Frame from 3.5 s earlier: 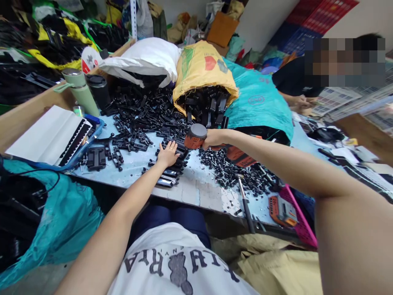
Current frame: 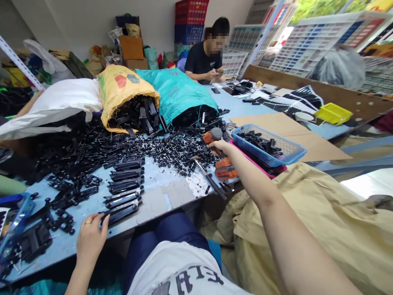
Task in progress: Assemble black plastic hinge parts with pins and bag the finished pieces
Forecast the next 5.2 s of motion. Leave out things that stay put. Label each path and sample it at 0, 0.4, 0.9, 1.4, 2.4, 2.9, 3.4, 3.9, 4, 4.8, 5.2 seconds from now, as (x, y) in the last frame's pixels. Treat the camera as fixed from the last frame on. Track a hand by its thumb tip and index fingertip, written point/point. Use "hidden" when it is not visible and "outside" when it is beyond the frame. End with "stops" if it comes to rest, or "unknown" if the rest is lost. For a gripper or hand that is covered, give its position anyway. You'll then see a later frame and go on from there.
bunch of assembled black hinges: (125, 188) (125, 188) (125, 188) (124, 190) (106, 215) hidden outside outside outside outside outside
left hand: (109, 218)/(105, 214) (107, 221)/(104, 220) (105, 222)/(104, 221) (124, 225)/(123, 223) (95, 213)/(95, 206) unknown
right hand: (206, 146)/(210, 147) (211, 148)/(215, 145) (206, 144)/(213, 142) (129, 169)/(124, 167) (104, 204)/(101, 190) unknown

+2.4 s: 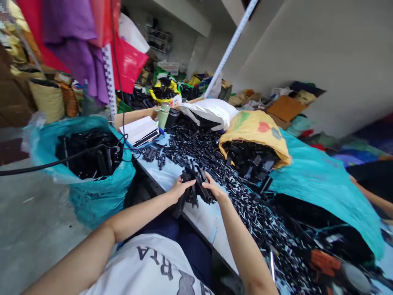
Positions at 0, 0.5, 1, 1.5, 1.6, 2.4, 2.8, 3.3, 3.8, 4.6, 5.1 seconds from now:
bunch of assembled black hinges: (193, 185) (101, 135) (97, 144) (90, 145) (90, 145) (96, 150) (96, 150) (96, 150) hidden hidden hidden
open teal woven sack: (92, 176) (92, 176) (96, 183) (97, 178) (96, 178) (99, 174) (96, 169) stops
wide black plastic hinge bar: hidden hidden hidden hidden hidden hidden hidden hidden (234, 158) (217, 208) (218, 212)
short black plastic hinge link: hidden hidden hidden hidden hidden hidden hidden hidden hidden (197, 164) (203, 203)
left hand: (195, 178)/(192, 174) (109, 116)/(98, 117) (95, 125)/(74, 125) (88, 136)/(74, 131) (81, 138)/(69, 134) (50, 110)/(55, 124) (108, 177)/(101, 163) (179, 158)/(171, 150) (194, 166)/(190, 160) (196, 168)/(195, 165) (202, 202)/(206, 201)

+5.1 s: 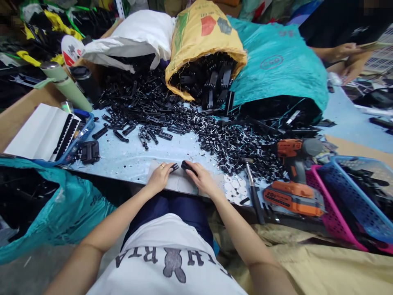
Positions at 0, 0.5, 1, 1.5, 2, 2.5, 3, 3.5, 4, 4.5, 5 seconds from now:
wide black plastic hinge bar: (189, 168) (189, 174) (191, 160) (184, 157) (180, 156) (179, 156) (183, 164) (174, 165) (173, 167) (171, 168) (183, 167)
short black plastic hinge link: (173, 168) (178, 164) (178, 162) (176, 155) (175, 155) (174, 155) (170, 167) (166, 177) (168, 176) (170, 175) (172, 174)
slim black plastic hinge arm: hidden hidden hidden hidden hidden hidden hidden (230, 131) (190, 177) (188, 171) (199, 176)
left hand: (171, 169)/(175, 164) (177, 167)/(180, 159) (178, 165)/(183, 156) (174, 157)/(177, 149) (173, 155)/(179, 146) (173, 154)/(176, 147) (176, 167)/(187, 164) (169, 168)/(175, 162) (183, 174)/(183, 166) (183, 178)/(180, 166) (201, 150)/(204, 147)
right hand: (186, 171)/(183, 162) (187, 163)/(183, 154) (183, 167)/(181, 151) (177, 161)/(177, 145) (176, 162)/(181, 143) (176, 159)/(177, 145) (230, 116)/(242, 115) (228, 136)/(226, 138) (190, 181)/(194, 178) (189, 174)/(191, 173) (199, 180)/(201, 176)

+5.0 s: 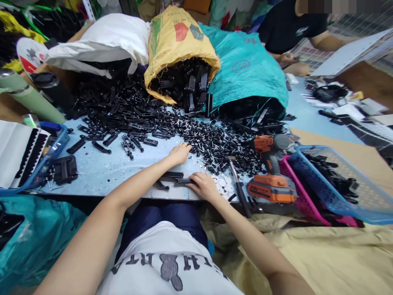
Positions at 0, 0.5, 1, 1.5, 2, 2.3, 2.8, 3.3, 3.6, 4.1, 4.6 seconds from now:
wide black plastic hinge bar: (171, 175) (171, 175) (169, 176) (169, 176) (170, 177) (170, 177) (168, 177) (168, 180) (166, 179) (162, 180) (162, 179)
slim black plastic hinge arm: (187, 182) (193, 185) (193, 185) (193, 185) (193, 185) (193, 185) (188, 184) (182, 187) (195, 188) stops
left hand: (186, 154)/(190, 151) (158, 157)/(160, 156) (147, 172)/(153, 174) (152, 172)/(159, 170) (156, 174)/(161, 170) (160, 175)/(164, 169) (181, 189)/(179, 178) (173, 187)/(171, 183) (161, 185)/(159, 190) stops
right hand: (187, 185)/(189, 180) (197, 154)/(196, 151) (192, 157)/(190, 153) (191, 153)/(189, 150) (188, 168)/(188, 168) (183, 171)/(184, 173) (185, 189)/(179, 178) (182, 185)/(176, 176) (155, 183)/(149, 174) (157, 180)/(149, 172) (156, 179)/(151, 173)

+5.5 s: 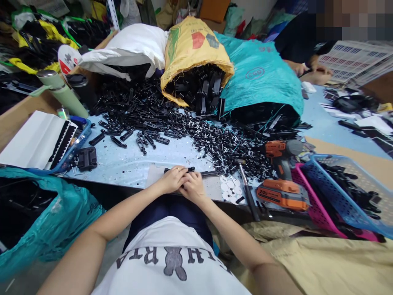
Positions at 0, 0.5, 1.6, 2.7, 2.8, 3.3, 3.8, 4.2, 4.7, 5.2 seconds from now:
wide black plastic hinge bar: (179, 170) (181, 177) (177, 155) (174, 141) stops
slim black plastic hinge arm: (206, 175) (200, 183) (185, 157) hidden hidden hidden hidden hidden hidden hidden
wide black plastic hinge bar: hidden hidden hidden (193, 173) (190, 173) (183, 168) (187, 165) (185, 158) (182, 167) (184, 172)
short black plastic hinge link: hidden hidden hidden (153, 158) (162, 164) (171, 161) (174, 158) (176, 155) (173, 172) (177, 181)
left hand: (187, 177)/(189, 169) (184, 172)/(179, 177) (183, 163)/(182, 150) (150, 163)/(150, 158) (158, 171)/(159, 164) (174, 163)/(174, 155) (176, 159)/(178, 150) (176, 159)/(178, 149) (171, 161)/(167, 155) (179, 174)/(186, 169)
right hand: (177, 184)/(180, 179) (198, 188)/(207, 184) (208, 131)/(207, 130) (197, 177)/(198, 172) (194, 180)/(192, 171) (181, 158)/(177, 150) (185, 156)/(181, 146) (183, 162)/(180, 146) (182, 158)/(180, 148) (251, 122)/(248, 123)

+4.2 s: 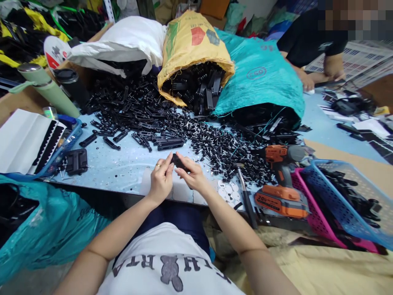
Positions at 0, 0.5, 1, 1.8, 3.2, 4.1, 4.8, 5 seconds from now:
wide black plastic hinge bar: (181, 165) (179, 172) (180, 177) (172, 174) (167, 176) (167, 175) (166, 177) (163, 176)
short black plastic hinge link: (171, 161) (168, 178) (172, 187) (166, 187) hidden (160, 185) stops
slim black plastic hinge arm: hidden hidden hidden (189, 187) (194, 183) (186, 182) (199, 182) (203, 180)
left hand: (172, 166)/(174, 154) (167, 166)/(163, 159) (175, 179)/(182, 174) (173, 177)/(176, 170) (183, 190)/(177, 178) (149, 170)/(151, 173) (154, 171)/(155, 172) (155, 173)/(156, 168)
right hand: (178, 169)/(176, 151) (179, 163)/(176, 152) (250, 125)/(247, 125) (196, 189)/(196, 183) (204, 185)/(210, 182) (186, 173)/(183, 174) (182, 181)/(178, 177) (169, 181)/(164, 174)

